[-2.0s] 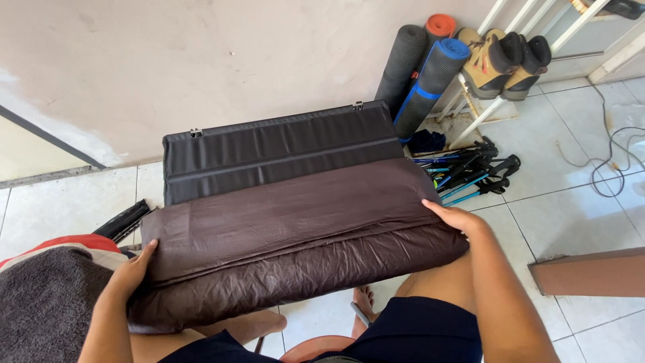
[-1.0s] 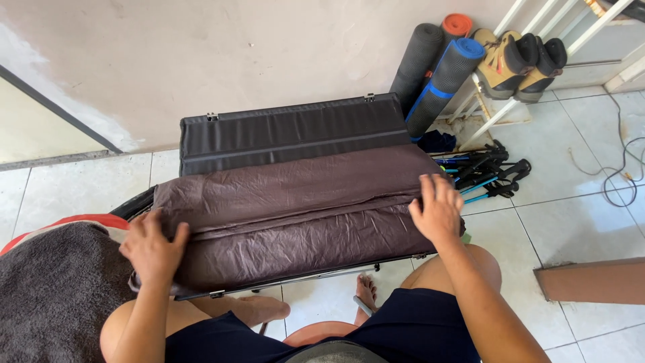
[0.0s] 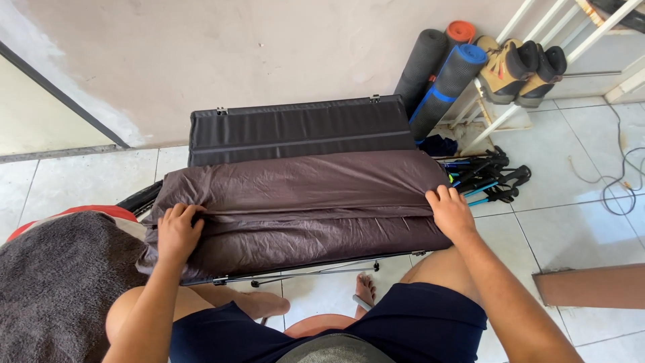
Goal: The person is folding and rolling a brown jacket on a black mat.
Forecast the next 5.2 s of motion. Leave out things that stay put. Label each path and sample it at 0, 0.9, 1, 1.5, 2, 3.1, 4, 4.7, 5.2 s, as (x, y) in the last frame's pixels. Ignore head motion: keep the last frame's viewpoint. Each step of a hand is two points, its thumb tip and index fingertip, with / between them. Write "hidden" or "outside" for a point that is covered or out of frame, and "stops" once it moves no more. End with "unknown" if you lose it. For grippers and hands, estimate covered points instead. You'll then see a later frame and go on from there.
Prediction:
brown jacket with blue and neon green parts: (300, 212) (307, 211) (307, 209) (306, 207) (300, 202) (306, 207) (310, 203) (304, 210) (303, 216)
left hand: (202, 221)/(198, 213) (311, 225)/(307, 204) (306, 224)/(304, 203) (249, 209)/(235, 199) (242, 207)/(226, 197) (188, 219)/(173, 227) (176, 247)/(167, 238) (179, 250)/(169, 256) (168, 245)/(161, 247)
right hand: (435, 204)/(431, 197) (316, 224)/(314, 199) (320, 225)/(318, 201) (373, 198)/(384, 183) (382, 190)/(391, 179) (421, 208)/(440, 191) (456, 188)/(463, 189) (444, 210)/(447, 225) (442, 218)/(451, 211)

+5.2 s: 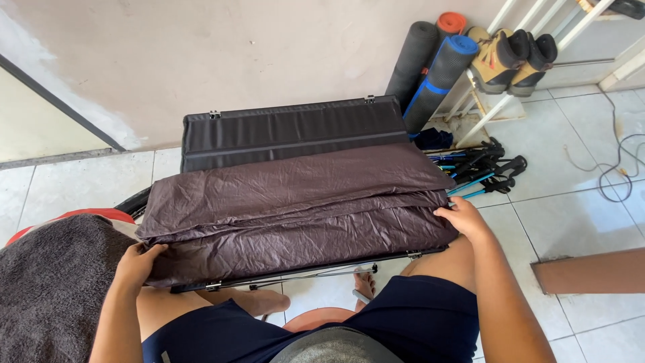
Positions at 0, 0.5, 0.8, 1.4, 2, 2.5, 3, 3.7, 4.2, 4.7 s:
left hand: (164, 245)/(157, 247) (150, 231)/(139, 233) (154, 235)/(146, 235) (156, 231)/(146, 231) (172, 219)/(176, 197) (152, 202)/(154, 206) (144, 211)/(152, 202) (174, 229)/(177, 213) (205, 231)/(204, 224) (283, 192)/(276, 174)
right hand: (435, 208)/(444, 201) (443, 187)/(447, 190) (440, 180)/(442, 174) (443, 186)/(446, 182) (432, 182)/(427, 166) (442, 176)/(441, 167) (440, 182)/(430, 174) (407, 198)/(404, 183) (390, 205)/(393, 202) (296, 197)/(298, 177)

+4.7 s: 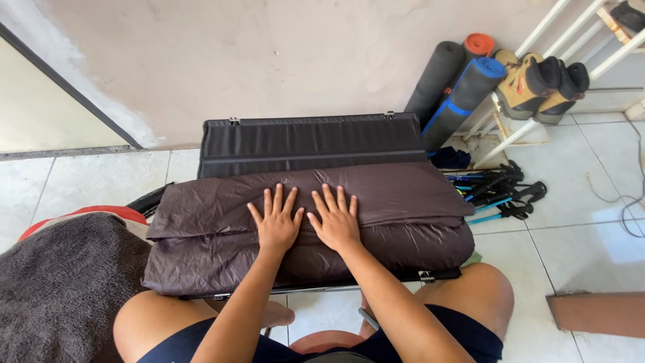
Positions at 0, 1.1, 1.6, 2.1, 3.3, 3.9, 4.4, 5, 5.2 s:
brown jacket with blue and neon green parts: (310, 224) (306, 224) (302, 223) (302, 224) (300, 225) (305, 220) (310, 217) (327, 211) (328, 214)
left hand: (299, 209)/(293, 189) (402, 228)/(407, 202) (446, 253)/(454, 223) (387, 190)/(399, 189) (429, 204)/(418, 199) (412, 183)/(411, 177) (418, 172)/(411, 166) (449, 165)/(437, 162) (444, 164)/(429, 164)
right hand: (311, 215)/(314, 194) (474, 226)/(464, 242) (457, 240)/(447, 249) (443, 255)/(438, 239) (467, 270)/(472, 260) (470, 261)/(476, 258) (453, 257)/(479, 247) (467, 213)/(471, 226) (467, 217)/(470, 222)

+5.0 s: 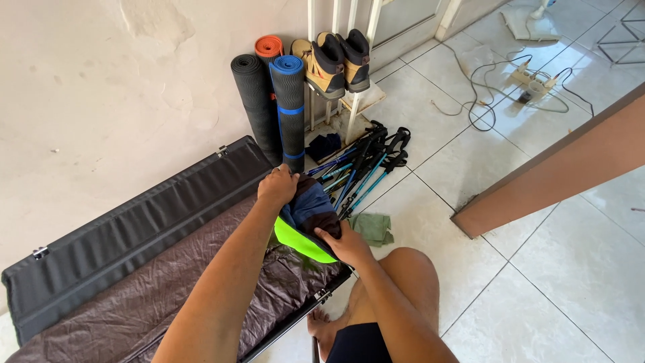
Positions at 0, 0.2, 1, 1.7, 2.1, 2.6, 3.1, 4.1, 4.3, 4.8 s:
brown jacket with blue and neon green parts: (186, 302) (193, 302) (185, 311) (183, 310) (184, 296) (184, 308) (176, 318) (158, 342) (159, 344) (169, 333)
left hand: (297, 174)/(288, 176) (295, 173)/(286, 178) (294, 182)/(294, 182) (288, 162)/(285, 165) (262, 162)/(262, 164) (239, 201)/(240, 188) (287, 244)/(298, 233) (310, 292)/(321, 286) (308, 284)/(312, 286) (275, 247)/(265, 247)
right hand: (314, 227)/(335, 226) (317, 228)/(333, 222) (312, 237)/(325, 219) (321, 241)/(321, 219) (314, 238)/(323, 211) (317, 240)/(328, 214) (310, 237)/(328, 221) (307, 243)/(322, 236) (312, 235)/(323, 232) (315, 245)/(332, 226)

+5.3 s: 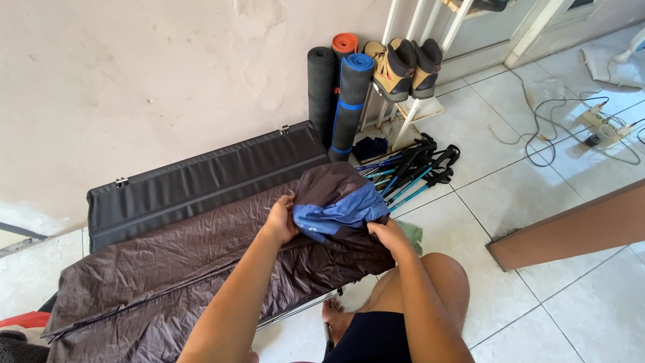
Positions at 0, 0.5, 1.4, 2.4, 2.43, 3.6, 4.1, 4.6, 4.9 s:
brown jacket with blue and neon green parts: (217, 274) (214, 270) (238, 269) (213, 245) stops
left hand: (293, 197)/(302, 202) (328, 195)/(327, 177) (83, 309)/(83, 302) (132, 189)/(113, 172) (145, 197)/(127, 178) (335, 300)/(332, 268) (323, 253)/(307, 228) (362, 291)/(363, 260) (353, 303)/(351, 254)
right hand: (370, 233)/(372, 225) (362, 205)/(374, 210) (353, 240)/(370, 198) (337, 251)/(366, 239) (339, 247)/(368, 236) (357, 225)/(354, 209) (367, 227)/(356, 215) (370, 233)/(348, 218) (377, 233)/(350, 219)

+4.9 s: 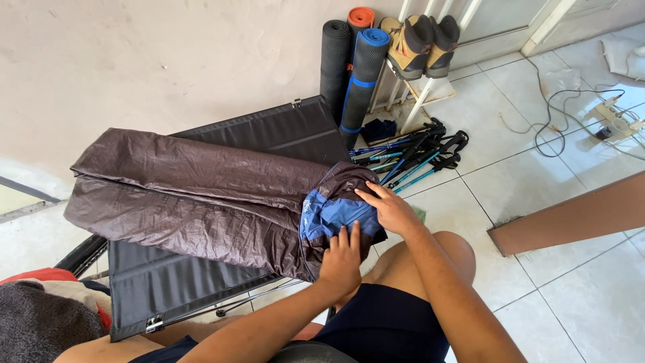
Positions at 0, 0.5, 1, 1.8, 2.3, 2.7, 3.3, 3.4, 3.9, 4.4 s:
brown jacket with blue and neon green parts: (227, 204) (220, 207) (213, 206) (215, 206) (213, 205) (215, 203) (211, 206) (210, 208) (207, 208) (202, 211)
left hand: (356, 268)/(356, 222) (312, 270)/(321, 239) (338, 283)/(307, 232) (313, 272)/(308, 245) (332, 276)/(304, 229) (329, 266)/(310, 237) (309, 267)/(297, 239) (307, 270)/(292, 241) (312, 275)/(281, 252) (286, 264)/(285, 252)
right hand: (382, 204)/(357, 190) (360, 224)/(337, 207) (341, 205)/(332, 208) (344, 243)/(326, 222) (336, 224)/(324, 225) (344, 226)/(313, 209) (333, 229)/(317, 213) (333, 231)/(316, 218) (327, 236)/(305, 218) (309, 248)/(283, 229)

